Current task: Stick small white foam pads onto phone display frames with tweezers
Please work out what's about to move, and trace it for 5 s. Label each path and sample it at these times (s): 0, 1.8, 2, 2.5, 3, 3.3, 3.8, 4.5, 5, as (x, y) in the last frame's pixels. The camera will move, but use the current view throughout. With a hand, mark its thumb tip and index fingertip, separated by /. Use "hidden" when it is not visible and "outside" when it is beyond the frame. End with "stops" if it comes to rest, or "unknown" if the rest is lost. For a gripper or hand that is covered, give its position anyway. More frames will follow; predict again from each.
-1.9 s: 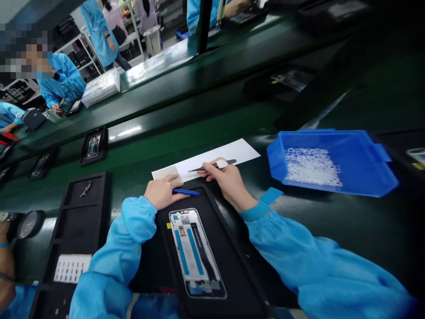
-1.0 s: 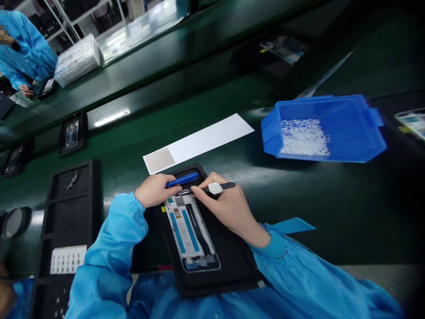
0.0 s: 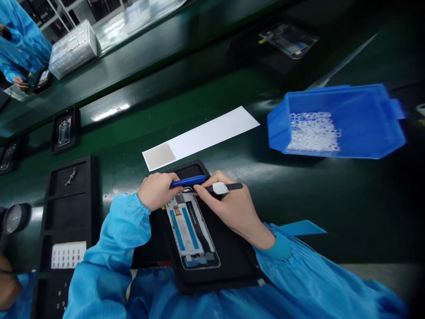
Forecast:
black tweezers with white wrap: (218, 188) (277, 194) (244, 168) (222, 168) (185, 199) (187, 196) (191, 194) (205, 211) (202, 215)
blue pen-like tool with cream tip: (185, 183) (109, 230) (84, 156) (113, 179) (118, 195) (113, 193) (106, 192) (149, 205) (140, 242)
black tray with phone display frame: (191, 228) (150, 205) (114, 140) (97, 125) stops
left hand: (180, 188)/(177, 187) (127, 218)/(124, 208) (102, 155)/(103, 161) (114, 183)/(115, 180) (124, 195)/(124, 194) (121, 194)/(120, 194) (122, 192)/(122, 194) (163, 199)/(166, 212) (147, 228)/(167, 226)
right hand: (196, 185)/(204, 193) (255, 170)/(233, 162) (230, 156)/(218, 146) (209, 162)/(200, 150) (190, 195)/(168, 192) (194, 194)/(170, 189) (186, 194)/(171, 189) (183, 207)/(180, 195) (182, 212)/(175, 200)

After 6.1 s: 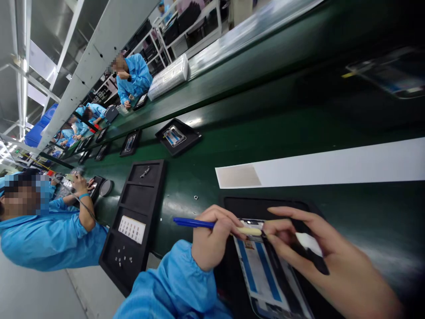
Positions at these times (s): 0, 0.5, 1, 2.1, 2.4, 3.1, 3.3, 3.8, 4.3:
black tweezers with white wrap: (307, 241) (309, 236) (311, 232) (299, 228) stops
blue pen-like tool with cream tip: (214, 226) (206, 219) (210, 206) (246, 224) (249, 225) (242, 230) (241, 232) (249, 240) (258, 232)
left hand: (229, 214)/(237, 235) (211, 206)/(218, 224) (227, 207)/(214, 205) (258, 224)/(264, 224) (260, 225)/(266, 226) (258, 227)/(261, 227) (256, 228)/(260, 229) (262, 235)/(269, 234) (265, 228)/(274, 229)

